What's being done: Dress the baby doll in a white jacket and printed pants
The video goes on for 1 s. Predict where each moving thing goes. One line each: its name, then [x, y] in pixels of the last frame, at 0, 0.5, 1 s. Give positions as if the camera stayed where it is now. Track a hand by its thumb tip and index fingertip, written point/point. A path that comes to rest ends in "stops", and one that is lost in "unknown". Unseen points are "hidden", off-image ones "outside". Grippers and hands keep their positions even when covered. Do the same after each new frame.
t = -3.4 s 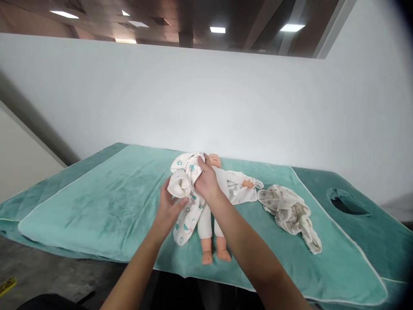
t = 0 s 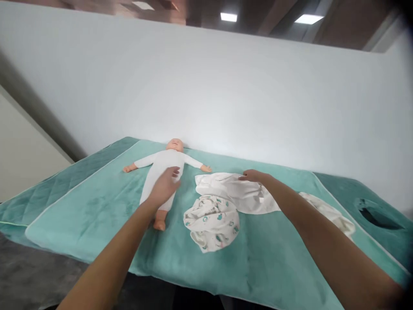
white garment with teal print: [223, 207] [243, 213] [254, 203]
right hand: [232, 176]/[237, 177] [257, 182]/[253, 183] [253, 210]/[244, 196]

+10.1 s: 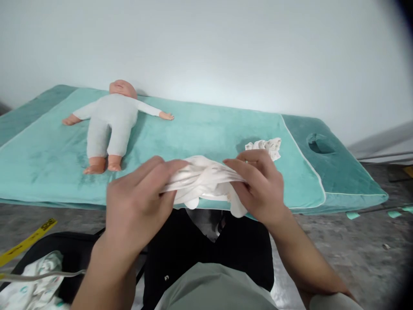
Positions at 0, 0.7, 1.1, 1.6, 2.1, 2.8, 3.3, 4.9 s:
white baby jacket: [204, 179] [206, 203] [208, 169] [201, 181] [206, 195] [196, 144] [200, 138] [199, 138]
left hand: [164, 176]/[188, 164] [191, 180]/[198, 177] [159, 172]/[168, 160] [158, 189]/[175, 172] [119, 191]/[133, 172] unknown
right hand: [240, 175]/[226, 165] [226, 178]/[214, 169] [261, 167]/[250, 152] [247, 177]/[239, 166] [279, 182]/[269, 164] [219, 124]/[222, 123] [225, 127]/[229, 122] [251, 124]/[252, 121]

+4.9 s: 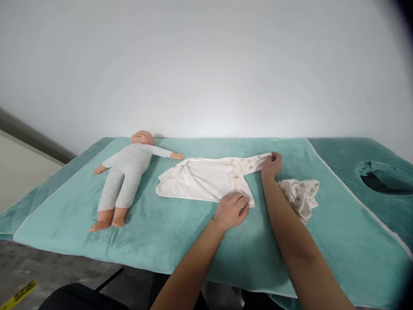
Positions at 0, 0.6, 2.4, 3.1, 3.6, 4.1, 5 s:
left hand: [248, 206]/[249, 203] [217, 207]/[226, 200] [169, 191]/[170, 186] unknown

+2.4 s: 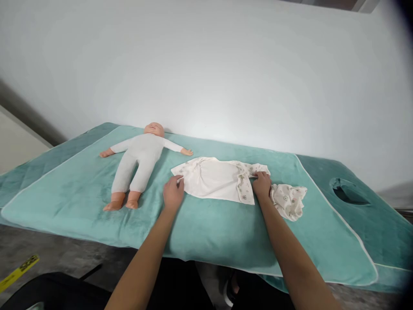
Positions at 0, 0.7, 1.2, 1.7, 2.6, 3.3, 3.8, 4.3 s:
baby doll: [142, 154] [142, 154] [142, 154] [142, 154] [142, 154] [142, 154] [140, 155] [176, 161]
white baby jacket: [217, 179] [215, 179] [217, 179] [216, 178] [214, 179] [211, 186] stops
right hand: [258, 180]/[253, 176] [257, 177]/[253, 176] [257, 177]/[253, 176] [257, 176]/[253, 175] [258, 178]/[255, 175] [170, 140]/[178, 135] [151, 137]/[148, 141] [183, 132]/[182, 136]

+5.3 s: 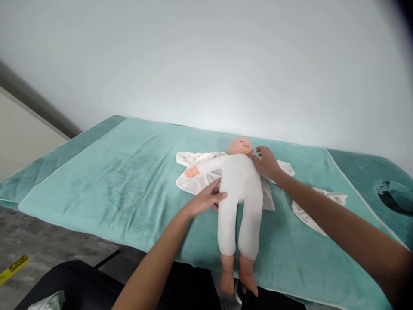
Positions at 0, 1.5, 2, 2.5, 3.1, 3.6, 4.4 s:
baby doll: [241, 185] [239, 188] [238, 183] [229, 175] [233, 180] [228, 179] [229, 180]
white baby jacket: [213, 171] [199, 180] [211, 181] [205, 174] [219, 161] [216, 166] [217, 174]
left hand: [222, 189]/[223, 176] [209, 166]/[209, 166] [211, 164]/[210, 162] [214, 153]/[213, 152] [240, 170]/[242, 160] [209, 186]/[208, 184] [240, 159]/[244, 153]
right hand: [249, 155]/[252, 148] [214, 161]/[213, 159] [258, 178]/[255, 184] [242, 171]/[243, 166] [242, 173]/[239, 166] [243, 173]/[240, 163] [243, 170]/[239, 161]

